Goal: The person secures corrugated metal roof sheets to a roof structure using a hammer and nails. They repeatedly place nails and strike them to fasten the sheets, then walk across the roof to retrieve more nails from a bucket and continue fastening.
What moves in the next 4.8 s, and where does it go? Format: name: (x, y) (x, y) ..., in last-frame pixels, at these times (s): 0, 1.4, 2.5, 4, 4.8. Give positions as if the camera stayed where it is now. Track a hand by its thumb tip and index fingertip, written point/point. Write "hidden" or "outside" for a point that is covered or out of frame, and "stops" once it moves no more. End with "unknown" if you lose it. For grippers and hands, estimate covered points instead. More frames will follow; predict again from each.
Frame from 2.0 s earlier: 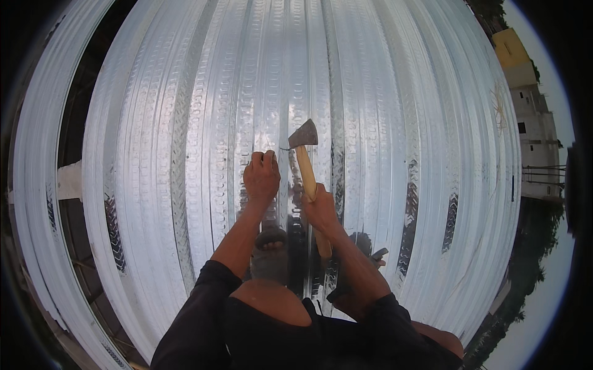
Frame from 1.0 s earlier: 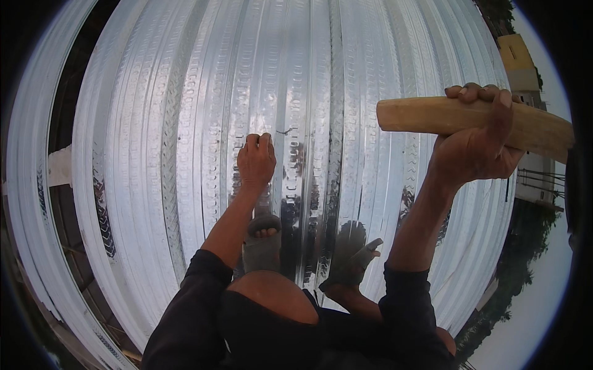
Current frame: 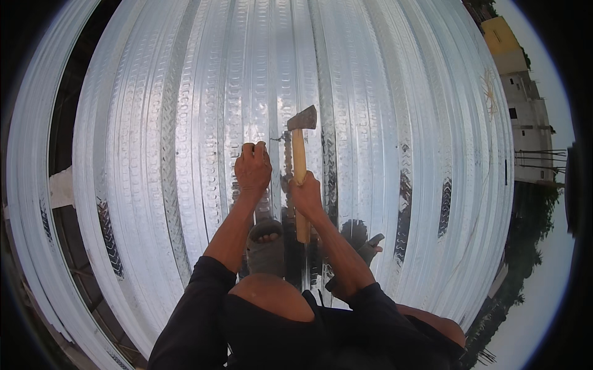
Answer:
hatchet with wooden handle: (299, 162) (335, 124) (294, 179) (309, 166) (322, 156)
bunch of dark nails: hidden hidden hidden (254, 182) (297, 185)
left hand: (264, 150)/(263, 143) (261, 152)/(260, 146) (265, 154)/(264, 147) (253, 166)/(256, 156) (297, 185)/(300, 176)
right hand: (293, 179)/(301, 178) (317, 154)/(325, 153) (288, 194)/(298, 193) (296, 193)/(305, 189) (310, 184)/(320, 179)

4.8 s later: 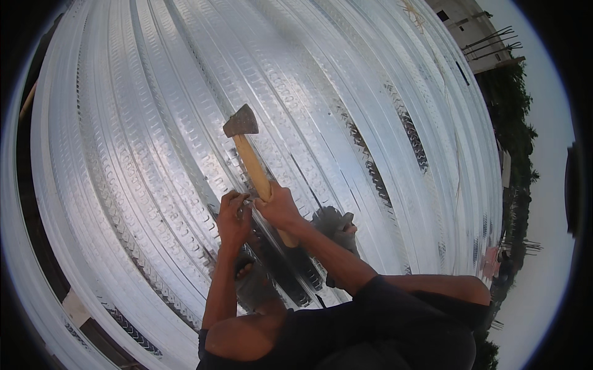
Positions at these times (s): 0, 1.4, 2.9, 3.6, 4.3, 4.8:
hatchet with wooden handle: (253, 165) (245, 160) (288, 151) (260, 173) (257, 169) (255, 175)
left hand: (244, 204)/(243, 194) (227, 154)/(226, 151) (256, 198)/(242, 191) (256, 193)/(250, 196) stops
right hand: (254, 199)/(263, 187) (256, 189)/(270, 182) (264, 191)/(275, 182) (272, 196)/(282, 188) (262, 191)/(273, 185) (273, 194)/(282, 189)

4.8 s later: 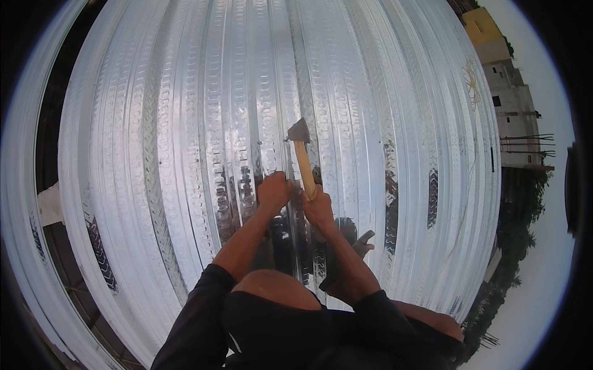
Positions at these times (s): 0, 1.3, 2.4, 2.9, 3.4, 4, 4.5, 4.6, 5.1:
hatchet with wooden handle: (304, 165) (308, 161) (306, 166) (305, 167) (395, 159) (321, 159) (353, 145) (302, 168) (301, 110)
bunch of dark nails: hidden hidden hidden hidden hidden hidden hidden (283, 182) (239, 204)
left hand: (294, 184)/(285, 184) (290, 183)/(281, 181) (290, 180)/(281, 177) (290, 184)/(281, 182) (289, 185)/(279, 182) (292, 187)/(282, 182) (284, 188)/(276, 185) (284, 187)/(280, 184) (228, 193)/(232, 182)
right hand: (313, 187)/(320, 186) (303, 193)/(310, 192) (299, 184)/(308, 182) (308, 193)/(316, 191) (325, 167)/(331, 167) (310, 190)/(317, 188) (313, 172)/(319, 173) (300, 191)/(307, 188) (267, 147)/(277, 142)

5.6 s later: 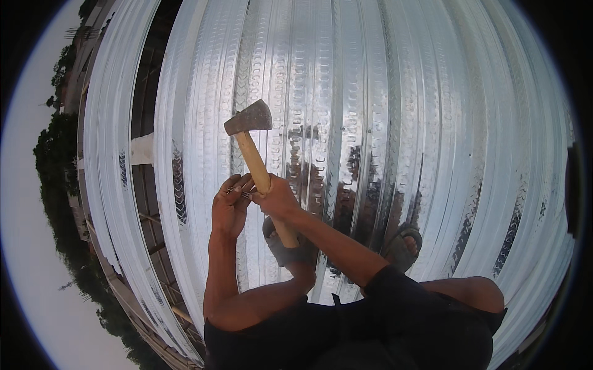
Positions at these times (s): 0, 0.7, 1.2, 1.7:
hatchet with wooden handle: (254, 162) (286, 131) (284, 53) (297, 113)
bunch of dark nails: (243, 192) (273, 159) (183, 135) (120, 136)
left hand: (238, 187)/(240, 174) (269, 153)/(274, 144) (175, 125)/(181, 119) (119, 117)/(125, 116)
right hand: (251, 196)/(256, 187) (288, 157)/(299, 150) (290, 79)/(301, 76) (296, 135)/(305, 131)

